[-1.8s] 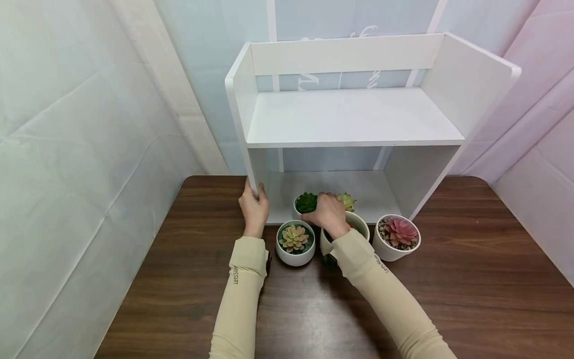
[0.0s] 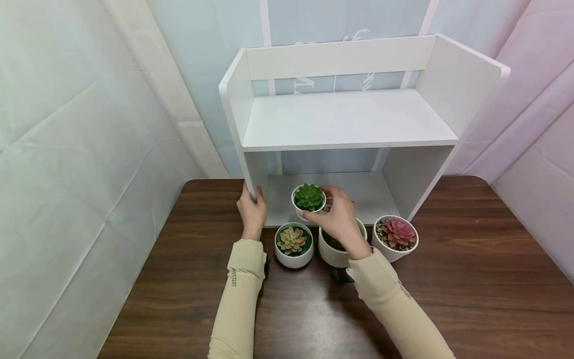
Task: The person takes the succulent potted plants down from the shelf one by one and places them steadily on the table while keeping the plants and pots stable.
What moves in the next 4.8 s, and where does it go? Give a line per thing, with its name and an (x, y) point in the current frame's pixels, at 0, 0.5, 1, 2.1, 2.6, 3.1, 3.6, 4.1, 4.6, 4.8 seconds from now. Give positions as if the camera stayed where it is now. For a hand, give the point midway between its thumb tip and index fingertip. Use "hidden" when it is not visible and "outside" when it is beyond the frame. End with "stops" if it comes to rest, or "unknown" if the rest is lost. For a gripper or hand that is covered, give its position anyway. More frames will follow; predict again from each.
green succulent in small round white pot: (309, 200) (311, 213) (311, 234) (315, 269) (314, 273) stops
right hand: (316, 201) (319, 215) (319, 238) (322, 274) (321, 277) (319, 277) (320, 277) (326, 278) (342, 256) (350, 241)

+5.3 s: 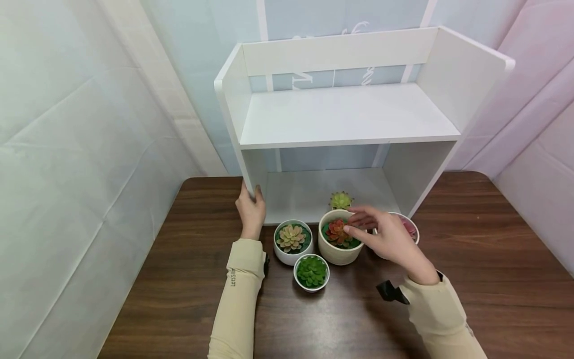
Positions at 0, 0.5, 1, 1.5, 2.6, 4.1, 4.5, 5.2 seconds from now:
right hand: (353, 222) (354, 209) (362, 199) (362, 196) (359, 201) (351, 205) (354, 205) (356, 201)

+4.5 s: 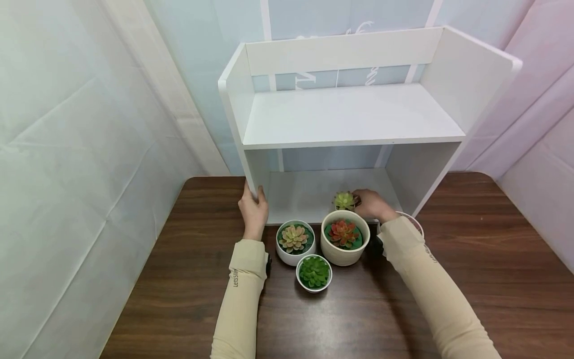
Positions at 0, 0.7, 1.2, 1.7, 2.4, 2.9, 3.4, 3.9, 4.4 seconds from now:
yellow-green succulent in tiny white pot: (344, 202) (350, 199) (354, 197) (358, 191) (363, 191) (368, 198) (373, 207) (376, 218) (379, 231)
right hand: (356, 205) (359, 202) (364, 199) (367, 195) (371, 195) (378, 201) (381, 212) (384, 224) (385, 237)

